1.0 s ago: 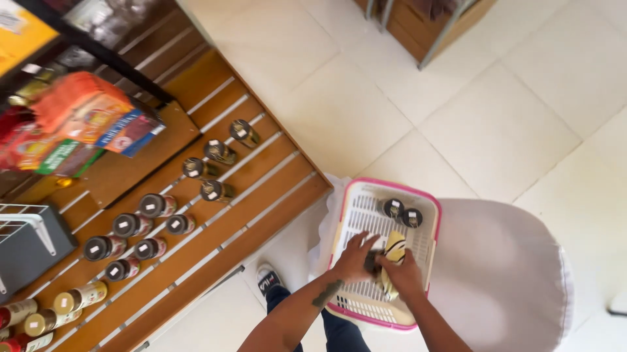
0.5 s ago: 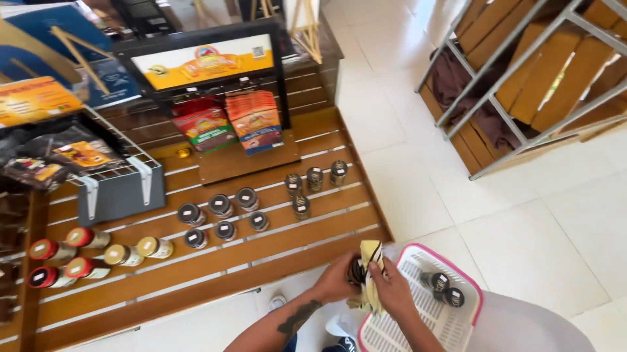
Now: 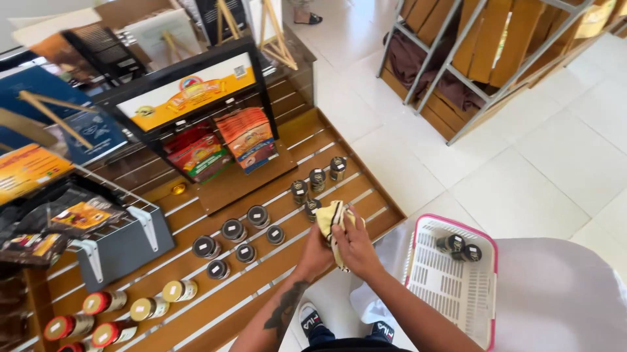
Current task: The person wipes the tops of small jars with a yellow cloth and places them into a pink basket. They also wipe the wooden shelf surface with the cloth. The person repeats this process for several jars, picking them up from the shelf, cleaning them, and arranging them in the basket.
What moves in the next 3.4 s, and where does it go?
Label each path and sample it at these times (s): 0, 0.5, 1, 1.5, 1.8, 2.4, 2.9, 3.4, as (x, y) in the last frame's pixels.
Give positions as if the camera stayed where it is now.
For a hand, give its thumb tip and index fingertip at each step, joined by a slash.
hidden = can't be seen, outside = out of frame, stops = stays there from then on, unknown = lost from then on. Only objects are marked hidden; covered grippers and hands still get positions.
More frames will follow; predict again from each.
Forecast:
dark jar with black lid: (328, 236) (308, 227) (310, 221) (287, 207) (278, 199) (315, 212) (309, 216) (302, 222)
yellow cloth with dark stripes: (333, 225) (316, 231) (315, 259) (305, 199) (286, 206) (314, 251) (321, 245) (325, 197)
left hand: (344, 250)/(336, 223) (322, 242)/(309, 209) (319, 237)/(307, 201) (307, 219)/(285, 190) (306, 214)/(285, 185) (321, 236)/(309, 187) (323, 237)/(308, 193) (319, 234)/(298, 200)
right hand: (333, 228)/(338, 214) (323, 206)/(306, 215) (318, 199)/(299, 210) (319, 192)/(293, 195) (299, 205)/(288, 184) (312, 217)/(319, 189) (317, 207)/(315, 195) (328, 196)/(314, 196)

